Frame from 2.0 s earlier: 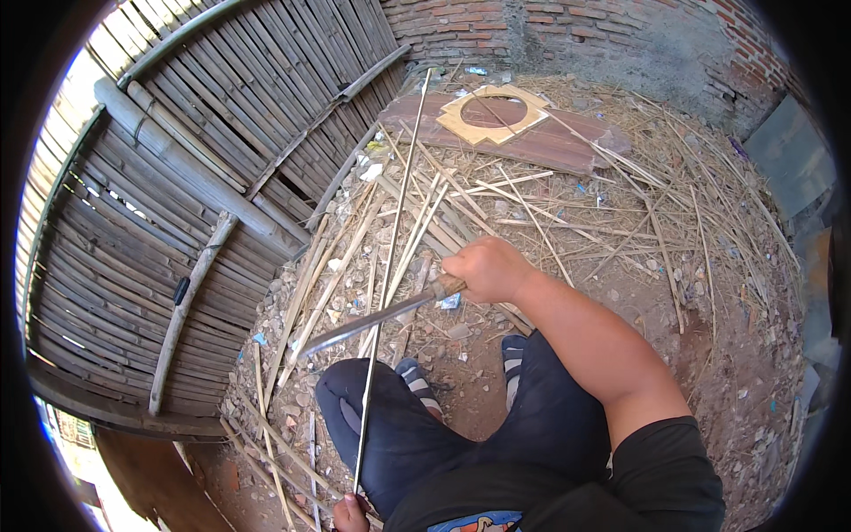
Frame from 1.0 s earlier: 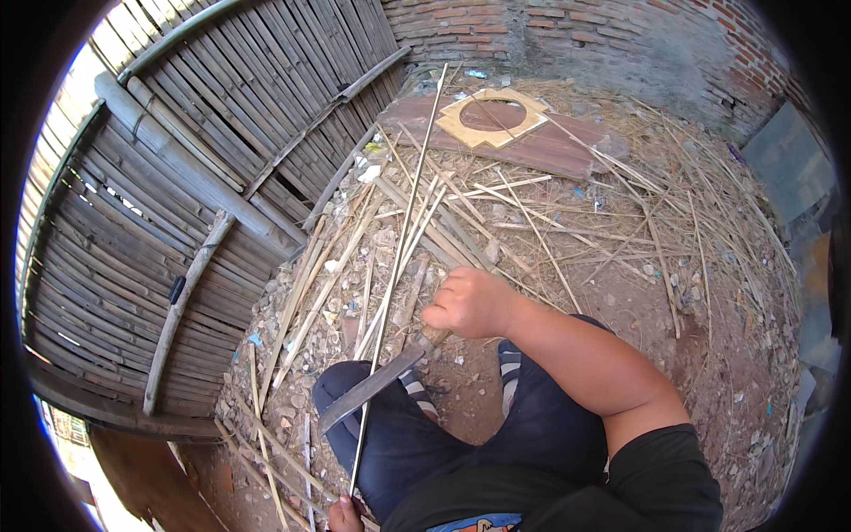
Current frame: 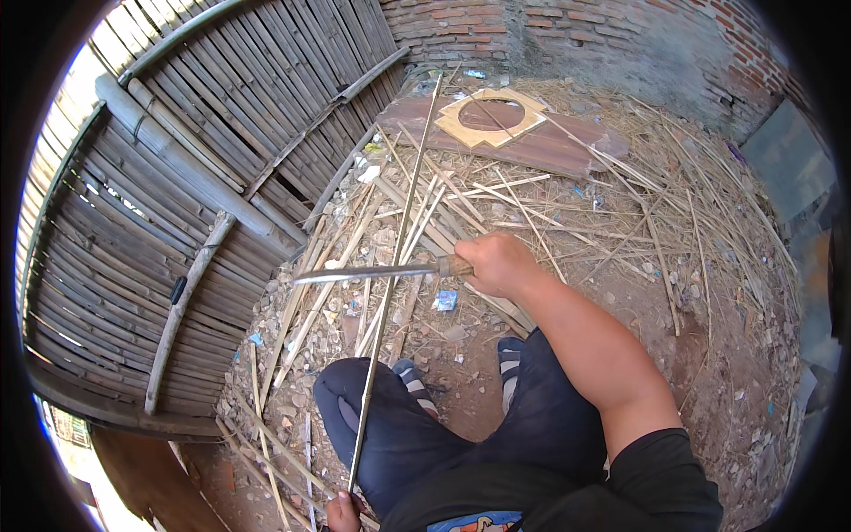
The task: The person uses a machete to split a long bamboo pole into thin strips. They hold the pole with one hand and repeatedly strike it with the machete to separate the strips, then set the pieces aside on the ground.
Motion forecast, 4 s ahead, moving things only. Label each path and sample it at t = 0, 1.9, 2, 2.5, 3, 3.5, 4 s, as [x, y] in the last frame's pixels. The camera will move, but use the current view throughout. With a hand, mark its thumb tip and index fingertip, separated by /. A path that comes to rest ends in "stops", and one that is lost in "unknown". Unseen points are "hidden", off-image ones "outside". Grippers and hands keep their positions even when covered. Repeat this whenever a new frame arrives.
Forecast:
machete with wooden handle: [396, 270] [456, 191] [407, 268] [406, 269] [415, 254] [415, 273] [405, 293]
long thin bamboo strip: [392, 279] [406, 278] [400, 280] [417, 284] [414, 282] [401, 285] [421, 296]
left hand: [343, 492]/[361, 508] [339, 488]/[354, 505] [340, 493]/[351, 506] [343, 491]/[352, 503] [352, 492]/[350, 495] [349, 498]/[352, 497] [358, 505]/[363, 516]
right hand: [469, 271]/[469, 261] [503, 234]/[509, 228] [476, 268]/[477, 256] [482, 266]/[485, 255] [491, 254]/[492, 239] [493, 262]/[487, 246] [478, 270]/[478, 257]

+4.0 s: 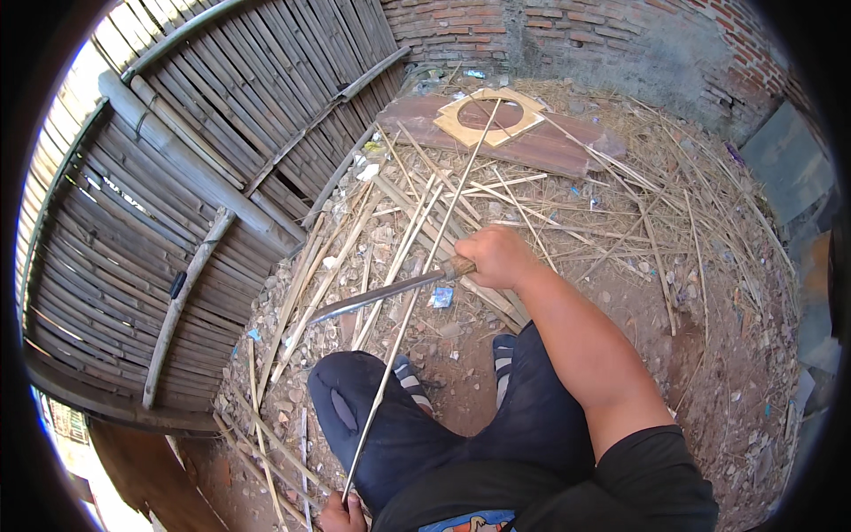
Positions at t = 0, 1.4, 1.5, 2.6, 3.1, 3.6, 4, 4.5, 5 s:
machete with wooden handle: [402, 286] [402, 251] [388, 306] [387, 337] [390, 306] [542, 152] [560, 165] [560, 172] [555, 171]
long thin bamboo strip: [418, 290] [404, 270] [405, 267] [395, 271] [392, 273] [348, 288] [267, 336] [287, 463] [290, 462]
left hand: [352, 497]/[357, 509] [344, 487]/[360, 504] [345, 487]/[360, 504] [343, 489]/[360, 503] [343, 489]/[354, 509] [316, 479]/[331, 501] [302, 471]/[322, 488] outside [393, 524]/[395, 525]
right hand: [474, 264]/[474, 251] [471, 259]/[478, 249] [455, 283]/[461, 274] [455, 282]/[451, 276] [464, 266]/[465, 254] [525, 199]/[535, 205] [541, 195]/[548, 207] stops

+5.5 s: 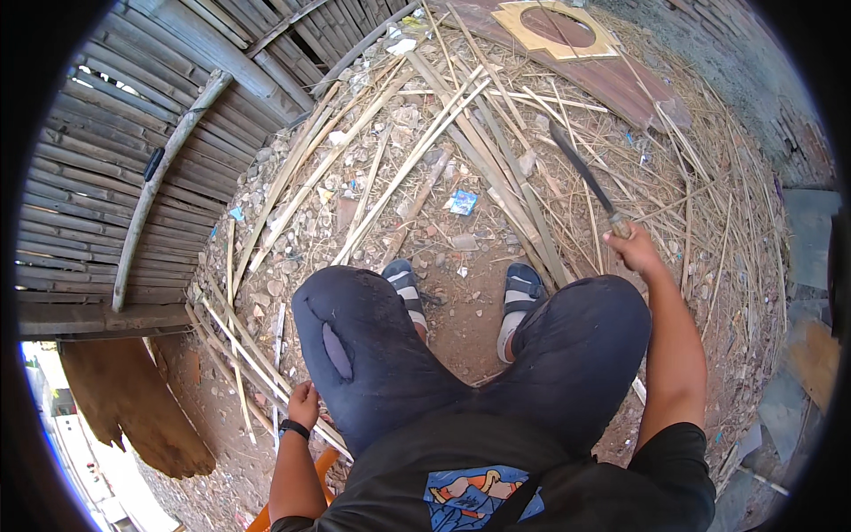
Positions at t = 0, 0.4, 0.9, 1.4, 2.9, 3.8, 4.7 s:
machete with wooden handle: [592, 184] [533, 242] [528, 239] [544, 248] [608, 224] [686, 201] [672, 148]
wide split bamboo slat: [511, 173] [511, 173] [511, 173] [542, 183] [560, 205] [628, 189] [491, 117]
left hand: [315, 386]/[318, 385] [327, 420]/[322, 415] [326, 416]/[322, 404] [326, 420]/[322, 410] [296, 374]/[299, 370] [326, 233]/[331, 211] [242, 49]/[299, 10]
right hand: [605, 237]/[612, 233] [560, 291]/[571, 278] [559, 288]/[569, 279] [581, 281]/[588, 274] [631, 277]/[634, 272] [717, 275]/[719, 266] [694, 249]/[696, 228]

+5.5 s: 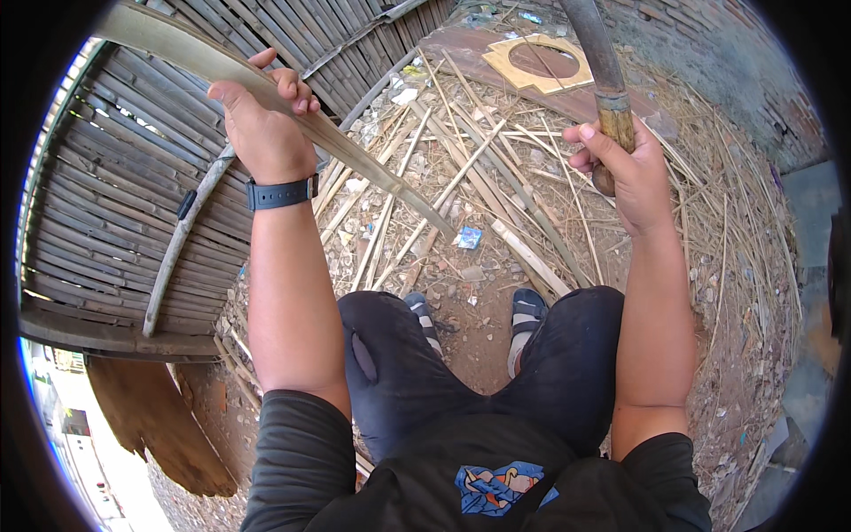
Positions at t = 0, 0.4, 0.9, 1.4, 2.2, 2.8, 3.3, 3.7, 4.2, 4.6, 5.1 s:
machete with wooden handle: [601, 60] [553, 81] outside outside outside [436, 95] [425, 175] [476, 128] [439, 179] [443, 173] [473, 139]
wide split bamboo slat: [319, 130] [325, 110] [341, 76] [354, 83] [364, 76] [372, 171] [385, 210] [377, 231] [384, 234] stops
left hand: [199, 89]/[272, 54] [264, 79]/[315, 57] [336, 80]/[365, 77] [351, 86]/[378, 87] [363, 85]/[388, 90] [371, 177]/[377, 202] [398, 215]/[386, 226] [399, 224]/[388, 239] stops
right hand: [585, 127]/[588, 123] [551, 153]/[555, 152] [542, 22]/[534, 62] outside/[421, 2] outside/[456, 20] [514, 158]/[542, 134] [501, 210]/[515, 191] [527, 190]/[540, 172] [512, 203]/[517, 183] [517, 204]/[521, 183] [526, 192]/[531, 176]

